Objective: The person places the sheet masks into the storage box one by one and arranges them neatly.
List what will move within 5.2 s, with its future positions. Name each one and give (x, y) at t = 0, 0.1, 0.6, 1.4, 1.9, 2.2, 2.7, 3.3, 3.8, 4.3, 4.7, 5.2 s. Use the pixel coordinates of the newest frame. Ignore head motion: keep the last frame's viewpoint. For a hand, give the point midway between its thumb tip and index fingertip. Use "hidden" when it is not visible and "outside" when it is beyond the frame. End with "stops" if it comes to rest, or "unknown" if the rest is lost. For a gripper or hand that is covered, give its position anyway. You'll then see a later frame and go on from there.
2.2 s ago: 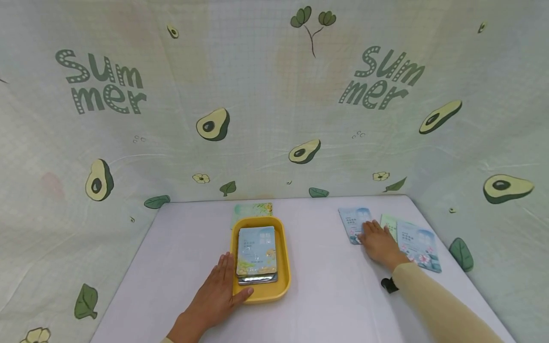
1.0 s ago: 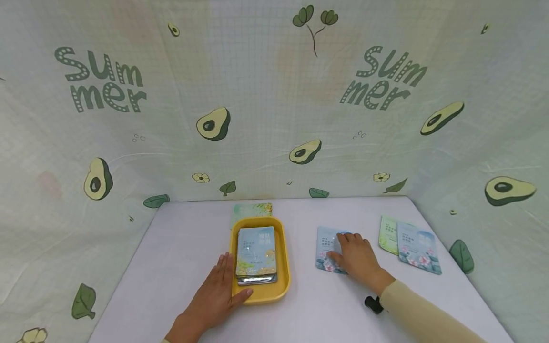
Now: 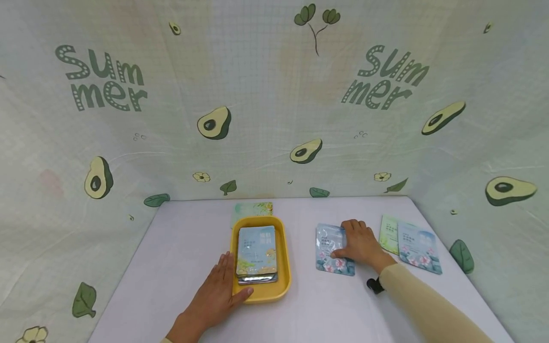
blue floral sheet mask packet: (335, 250) (336, 250) (332, 250) (328, 249) (325, 248) (321, 247) (317, 248) (311, 243) (308, 235) (292, 232) (267, 239) (254, 247)
right hand: (340, 243) (341, 243) (341, 244) (334, 238) (336, 235) (334, 236) (330, 235) (322, 229) (316, 219) (301, 217) (275, 224) (261, 232)

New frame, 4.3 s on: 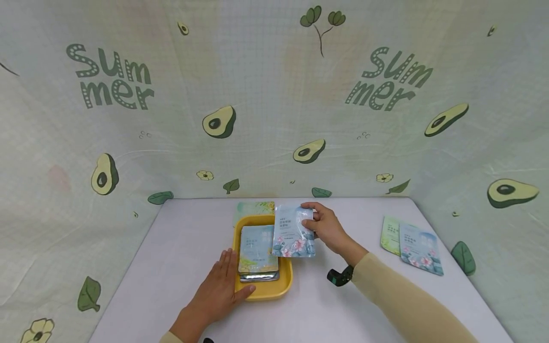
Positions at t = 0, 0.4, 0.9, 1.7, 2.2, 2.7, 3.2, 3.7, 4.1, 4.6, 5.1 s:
blue floral sheet mask packet: (294, 231) (269, 237) (256, 246) (257, 248) stops
blue floral sheet mask packet: (420, 248) (420, 248) (420, 248) (420, 248) (420, 248) (420, 248) (420, 248) (417, 246) (400, 246) (366, 238) (332, 239)
green sheet mask packet: (392, 235) (392, 235) (392, 235) (392, 235) (392, 235) (392, 235) (392, 235) (392, 235) (381, 230) (397, 237) (397, 237)
right hand: (303, 216) (278, 223) (263, 231) (264, 235) (276, 225) (323, 225) (393, 244) (403, 255) (388, 253) (353, 254) (320, 255)

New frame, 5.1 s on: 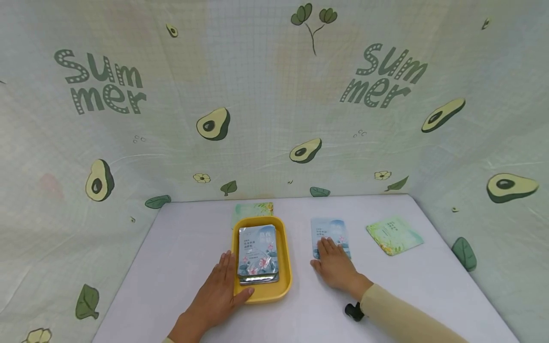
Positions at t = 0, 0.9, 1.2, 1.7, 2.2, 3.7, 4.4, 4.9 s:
blue floral sheet mask packet: (330, 239) (328, 239) (329, 239) (328, 239) (330, 242) (321, 239) (317, 231) (297, 227)
right hand: (319, 255) (330, 232) (331, 233) (332, 233) (338, 235) (333, 227) (328, 218) (307, 215)

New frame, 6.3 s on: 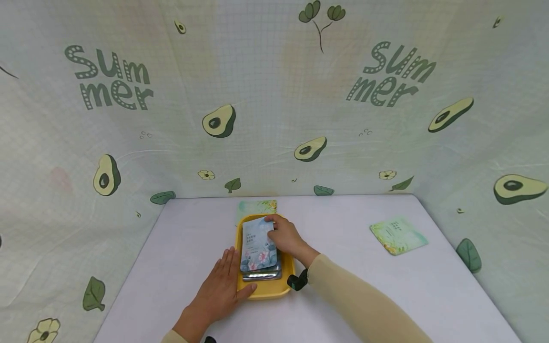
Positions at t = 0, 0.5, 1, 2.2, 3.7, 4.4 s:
green sheet mask packet: (398, 235) (398, 235) (398, 235) (400, 234) (326, 245) (325, 248)
right hand: (267, 229) (269, 229) (276, 225) (384, 231) (323, 258) (326, 241)

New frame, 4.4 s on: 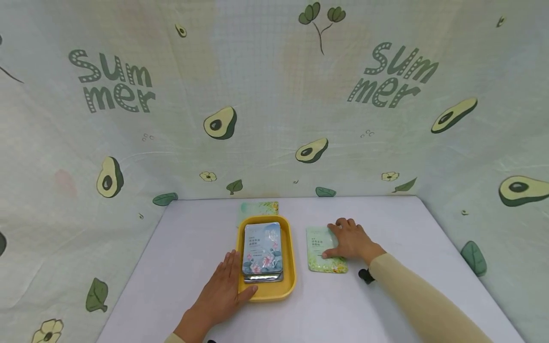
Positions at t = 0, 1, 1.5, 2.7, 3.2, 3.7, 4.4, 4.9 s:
green sheet mask packet: (326, 250) (325, 248) (322, 244) (322, 246) (321, 242) (319, 237) (287, 236) (269, 243)
right hand: (328, 243) (330, 240) (325, 231) (330, 233) (330, 228) (329, 222) (296, 222) (277, 228)

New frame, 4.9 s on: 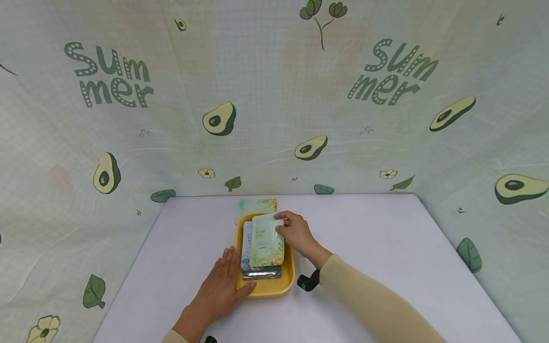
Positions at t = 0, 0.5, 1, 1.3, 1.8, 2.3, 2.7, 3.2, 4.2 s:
green sheet mask packet: (257, 207) (257, 207) (257, 207) (257, 207) (257, 207) (257, 207) (256, 207) (290, 209) (333, 227)
right hand: (276, 225) (273, 228) (270, 230) (272, 223) (285, 208) (275, 218) (277, 220) (305, 220) (342, 256)

